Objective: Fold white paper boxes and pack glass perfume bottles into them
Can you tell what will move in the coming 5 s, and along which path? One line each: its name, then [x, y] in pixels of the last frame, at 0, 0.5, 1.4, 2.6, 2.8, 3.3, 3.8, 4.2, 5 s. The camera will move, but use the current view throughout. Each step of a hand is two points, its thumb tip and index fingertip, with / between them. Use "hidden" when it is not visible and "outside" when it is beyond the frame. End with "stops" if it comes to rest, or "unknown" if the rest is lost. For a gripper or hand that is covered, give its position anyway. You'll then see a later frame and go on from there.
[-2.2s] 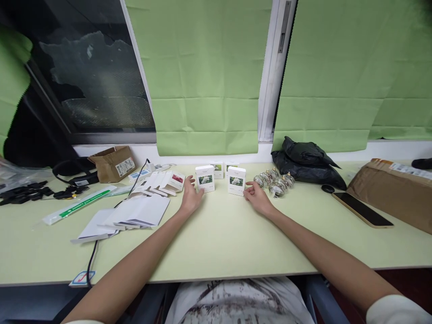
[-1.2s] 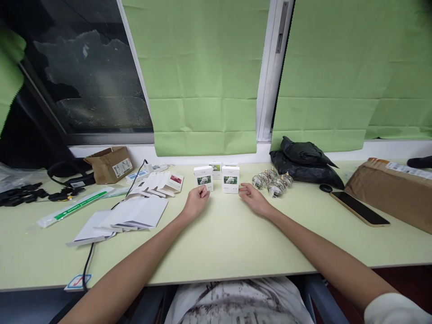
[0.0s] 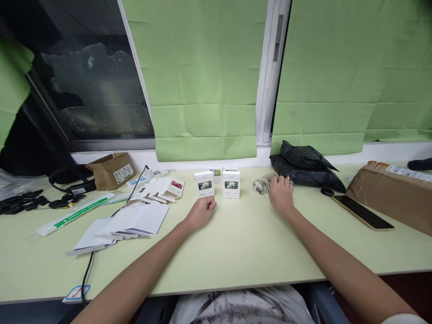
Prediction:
round glass perfume bottle: hidden hidden hidden hidden [248, 195] [229, 214] [227, 208] stops
left hand: [210, 209]/[207, 209] [209, 210]/[208, 209] [209, 211]/[209, 210] [214, 208]/[212, 211] [224, 210]/[222, 207] [235, 219]/[233, 214] [227, 210]/[225, 208] [225, 207]/[222, 207] [225, 208]/[222, 207]
right hand: [274, 184]/[273, 183] [275, 184]/[273, 183] [273, 183]/[275, 184] [265, 180]/[267, 183] [250, 190]/[250, 192] [233, 209]/[234, 211] [254, 192]/[255, 192] [263, 194]/[267, 188] [263, 201]/[262, 197]

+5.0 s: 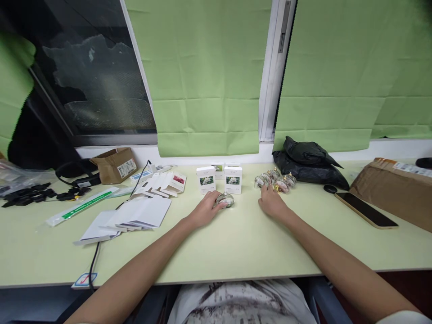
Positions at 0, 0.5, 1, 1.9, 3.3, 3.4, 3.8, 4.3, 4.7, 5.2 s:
right hand: [264, 197]/[263, 193] [262, 198]/[260, 193] [264, 200]/[265, 197] [242, 200]/[244, 202] [242, 195]/[239, 194] [242, 196]/[239, 193] [242, 195]/[238, 194] [242, 196]/[237, 195] [241, 197]/[237, 193] [240, 198]/[239, 200]

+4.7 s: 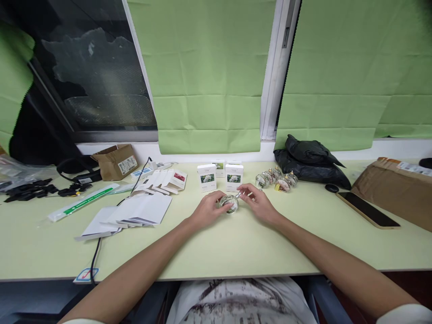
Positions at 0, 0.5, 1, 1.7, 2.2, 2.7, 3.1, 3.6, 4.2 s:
right hand: [242, 195]/[238, 191] [241, 196]/[240, 198] [240, 196]/[242, 198] [240, 196]/[237, 194] [238, 196]/[241, 198] [238, 197]/[249, 205] [253, 187]/[253, 189] [257, 194]/[256, 193] [246, 189]/[243, 184]

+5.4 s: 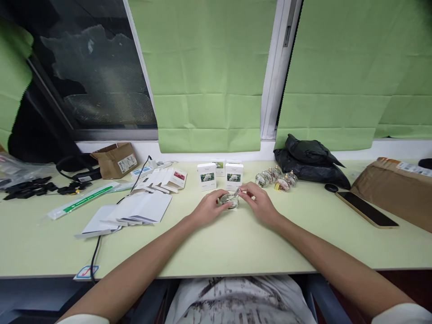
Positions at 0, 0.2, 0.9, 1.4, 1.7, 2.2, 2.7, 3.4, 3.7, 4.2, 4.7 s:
left hand: [233, 203]/[232, 198] [233, 203]/[231, 197] [232, 203]/[232, 197] [233, 203]/[232, 197] [232, 203]/[230, 198] [233, 204]/[230, 198] [233, 204]/[230, 199] [233, 206]/[229, 200] [222, 192]/[222, 190] [209, 182]/[192, 168] [208, 181]/[197, 172]
right hand: [242, 193]/[238, 193] [242, 193]/[238, 193] [241, 194]/[237, 194] [239, 195]/[236, 195] [240, 195]/[235, 194] [239, 197]/[230, 190] [239, 198]/[229, 188] [238, 200]/[232, 188] [237, 202]/[233, 191] stops

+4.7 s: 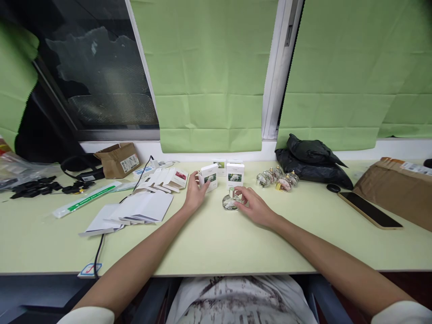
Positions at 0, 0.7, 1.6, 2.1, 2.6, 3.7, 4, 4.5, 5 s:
white perfume box with green flower picture: [209, 176] [209, 177] [209, 176] [210, 176] [219, 189] [225, 192] stops
round glass perfume bottle: [230, 202] [231, 202] [232, 203] [234, 203] [233, 197] [232, 195] [232, 195] [233, 193] [234, 191]
shiny metallic bottle cap: [232, 192] [232, 193] [233, 194] [237, 198] [247, 207] [245, 199] [244, 202] [246, 194] [246, 190]
left hand: [209, 181]/[199, 172] [210, 181]/[203, 177] [211, 183]/[204, 179] [210, 182]/[205, 177] [213, 191]/[222, 183] [220, 195]/[227, 187] stops
right hand: [237, 203]/[233, 190] [232, 204]/[233, 200] [234, 206]/[237, 203] [237, 208]/[234, 200] [245, 201]/[236, 194] [239, 201]/[233, 193] [241, 201]/[234, 194] [243, 197]/[241, 190] [243, 195]/[241, 183]

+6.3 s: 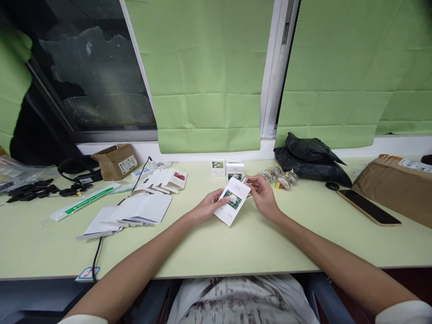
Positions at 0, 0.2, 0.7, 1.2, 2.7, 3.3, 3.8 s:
left hand: [232, 199]/[235, 194] [231, 198]/[234, 193] [229, 198]/[232, 194] [230, 200]/[235, 194] [231, 200]/[229, 192] [227, 199]/[222, 186] [224, 194]/[218, 183]
right hand: [248, 184]/[246, 180] [248, 184]/[244, 181] [249, 188]/[241, 185] [244, 192]/[234, 190] [242, 198]/[236, 194] [239, 204]/[235, 201] [239, 201]/[235, 189]

